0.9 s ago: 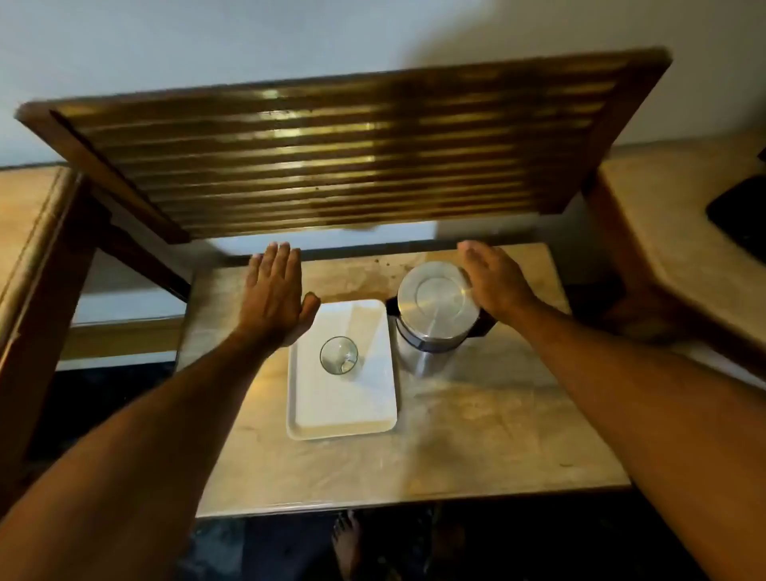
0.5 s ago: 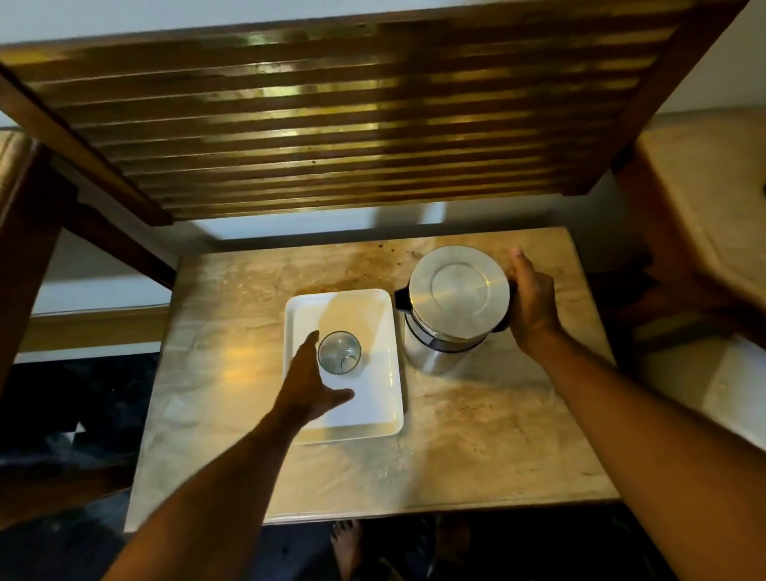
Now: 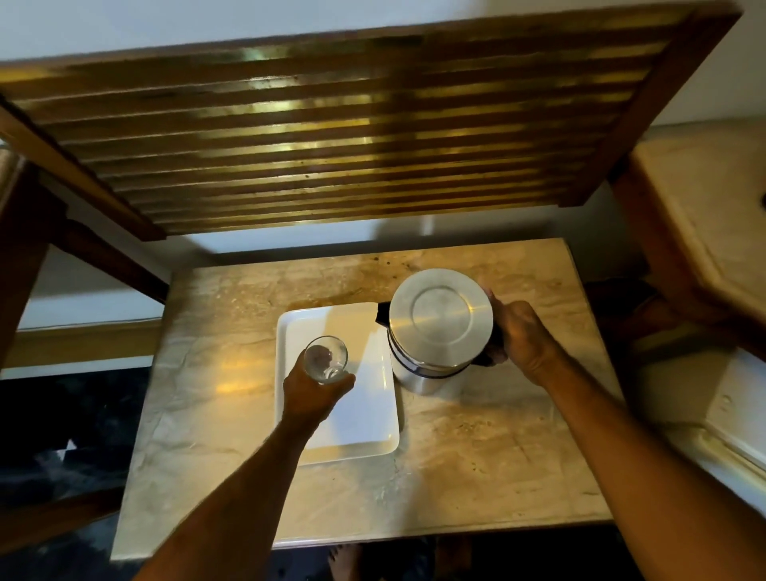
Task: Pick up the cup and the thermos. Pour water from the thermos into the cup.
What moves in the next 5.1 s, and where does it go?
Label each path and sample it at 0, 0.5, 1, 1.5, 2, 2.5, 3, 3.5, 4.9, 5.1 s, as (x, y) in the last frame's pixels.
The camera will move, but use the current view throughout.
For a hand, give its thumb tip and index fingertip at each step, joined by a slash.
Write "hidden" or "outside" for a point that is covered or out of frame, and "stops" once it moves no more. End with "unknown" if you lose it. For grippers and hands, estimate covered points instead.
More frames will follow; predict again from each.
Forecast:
clear drinking glass: (326, 361) (318, 365) (171, 220) hidden hidden hidden hidden hidden hidden hidden
steel thermos with blue handle: (437, 331) (437, 347) (594, 84) hidden hidden hidden hidden hidden hidden hidden
left hand: (356, 378)/(331, 353) (350, 389)/(320, 351) (292, 284)/(235, 214) unknown
right hand: (485, 289)/(474, 338) (477, 307)/(491, 346) outside unknown

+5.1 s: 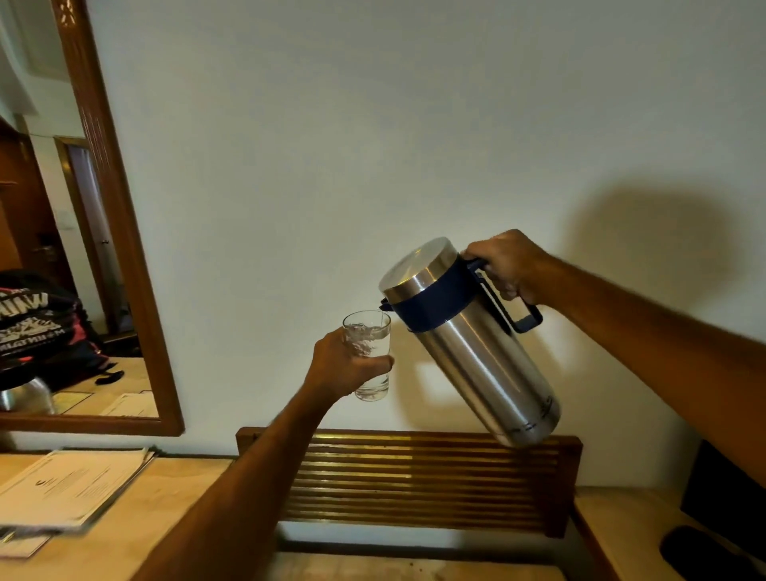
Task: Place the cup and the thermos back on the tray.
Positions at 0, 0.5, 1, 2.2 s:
clear drinking glass: (369, 355) (379, 463) outside outside
steel thermos with blue handle: (470, 343) (457, 463) outside outside
left hand: (393, 359)/(385, 345) (403, 490)/(389, 450) outside outside
right hand: (464, 257)/(484, 268) (497, 425)/(491, 431) (501, 568)/(497, 579) outside

